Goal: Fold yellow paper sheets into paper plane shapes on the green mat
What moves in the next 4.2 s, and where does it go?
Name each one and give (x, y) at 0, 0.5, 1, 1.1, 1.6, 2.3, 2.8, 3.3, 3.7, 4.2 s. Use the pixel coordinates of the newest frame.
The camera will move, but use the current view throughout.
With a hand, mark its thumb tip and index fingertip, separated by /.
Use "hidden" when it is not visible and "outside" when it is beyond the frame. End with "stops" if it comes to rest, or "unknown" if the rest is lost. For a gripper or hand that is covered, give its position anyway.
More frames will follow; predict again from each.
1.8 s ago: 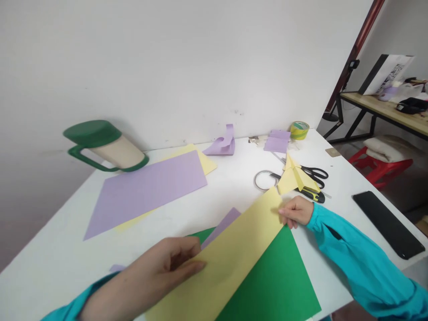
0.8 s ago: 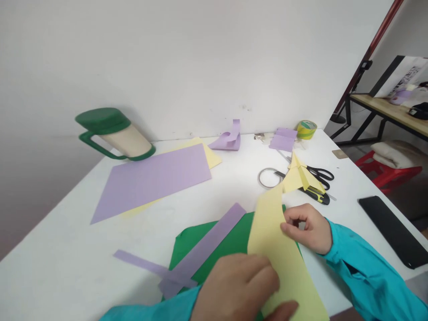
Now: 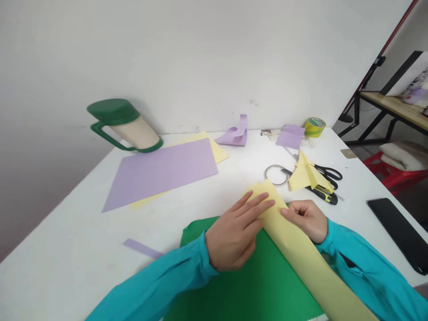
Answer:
yellow paper sheet: (301, 254) (291, 256) (277, 260) (277, 263) (275, 255) (269, 254) (269, 254) (269, 254) (269, 255) (270, 258)
left hand: (251, 236)/(266, 231) (248, 233)/(248, 233) (249, 244)/(253, 238) (250, 234)/(253, 231) (266, 227)/(265, 209) (262, 220)/(259, 200) (263, 222)/(260, 202) (263, 221)/(260, 203) (263, 222)/(260, 203) (256, 219)/(261, 204)
right hand: (279, 209)/(293, 224) (282, 201)/(291, 213) (287, 212)/(289, 207) (288, 216)/(289, 210) (283, 199)/(279, 193) (277, 218)/(265, 215) (277, 218)/(265, 216) stops

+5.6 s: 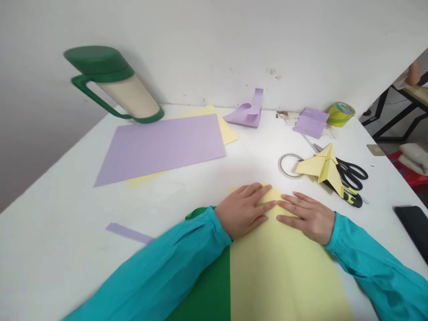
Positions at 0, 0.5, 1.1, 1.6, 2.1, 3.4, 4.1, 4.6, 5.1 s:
left hand: (267, 216)/(276, 202) (267, 217)/(277, 202) (267, 217)/(277, 202) (267, 217)/(277, 202) (267, 218)/(276, 203) (261, 236)/(278, 219) stops
right hand: (294, 217)/(277, 218) (295, 218)/(276, 218) (294, 222)/(277, 218) (294, 224)/(277, 219) (294, 224)/(277, 219) (290, 223)/(279, 212) (280, 235)/(273, 195) (315, 219)/(297, 210) (327, 213)/(316, 222)

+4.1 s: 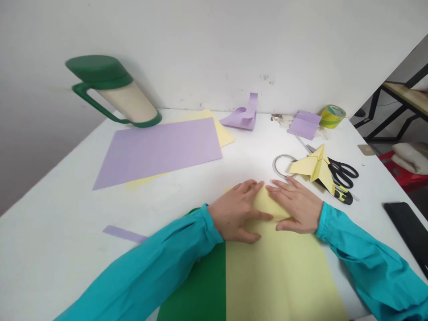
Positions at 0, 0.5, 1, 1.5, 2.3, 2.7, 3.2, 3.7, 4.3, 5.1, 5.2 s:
yellow paper sheet: (276, 260) (276, 259) (278, 261) (277, 260) (276, 260) (277, 261) (276, 257) (276, 255) (273, 248) (267, 253) (267, 251)
left hand: (256, 237)/(274, 219) (255, 237)/(272, 218) (255, 235)/(272, 218) (257, 236)/(272, 218) (258, 236)/(271, 218) (257, 235)/(271, 218) (258, 237)/(270, 219) (257, 234)/(271, 219) (253, 229)/(269, 217) (243, 191)/(243, 183) (236, 184)/(234, 176)
right hand: (273, 232)/(267, 195) (306, 216)/(290, 208) (317, 210)/(308, 219) (296, 199)/(285, 193) (288, 202)/(282, 200) (305, 213)/(298, 212) (286, 214)/(278, 197) (274, 211)/(269, 188) (272, 212)/(269, 187) (279, 212)/(278, 197) (280, 211)/(278, 198)

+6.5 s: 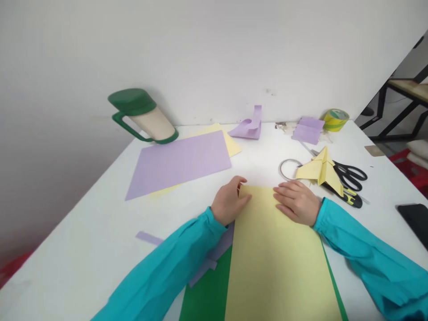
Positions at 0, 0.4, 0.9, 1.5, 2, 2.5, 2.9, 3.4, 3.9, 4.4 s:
yellow paper sheet: (276, 255) (277, 261) (279, 268) stops
left hand: (248, 198)/(248, 190) (263, 219)/(276, 211) (265, 224)/(279, 212) (272, 224)/(275, 208) (274, 226)/(276, 208) (271, 233)/(277, 212) (272, 246)/(278, 218) (271, 246)/(277, 218) (272, 253)/(277, 210) (271, 226)/(275, 202)
right hand: (276, 209)/(272, 201) (277, 207)/(272, 200) (277, 206)/(272, 195) (275, 206)/(271, 192) (276, 206)/(272, 191) (276, 204)/(272, 191) (277, 205)/(273, 191) (278, 204)/(272, 192) (277, 205)/(273, 193) (277, 202)/(273, 187)

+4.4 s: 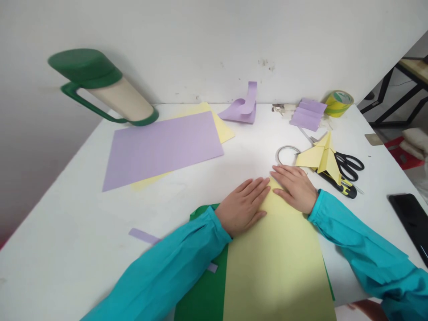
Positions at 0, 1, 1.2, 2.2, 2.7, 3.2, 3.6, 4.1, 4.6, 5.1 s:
yellow paper sheet: (276, 251) (276, 252) (276, 252) (284, 248) (282, 247) (283, 249) (283, 250) (283, 252) stops
left hand: (267, 213)/(271, 189) (271, 219)/(271, 186) (270, 215)/(272, 183) (267, 197)/(272, 189) (267, 197)/(272, 189) (268, 198)/(276, 187) (261, 188)/(258, 172) (261, 210)/(272, 192) (269, 220)/(277, 198) (271, 214)/(277, 196)
right hand: (274, 189)/(270, 174) (277, 189)/(271, 178) (273, 207)/(272, 178) (296, 178)/(294, 170) (286, 202)/(277, 199) (278, 218)/(274, 201) (275, 211)/(272, 193) (276, 207)/(273, 186) (279, 203)/(272, 186) (278, 203)/(273, 185)

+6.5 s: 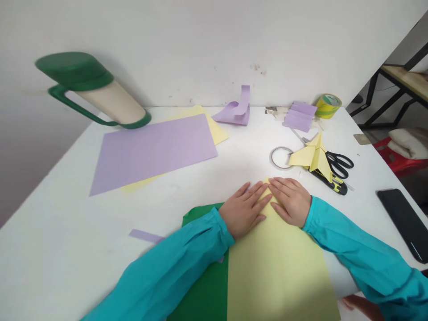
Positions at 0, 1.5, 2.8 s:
right hand: (272, 204)/(266, 186) (265, 207)/(264, 187) (264, 208)/(266, 185)

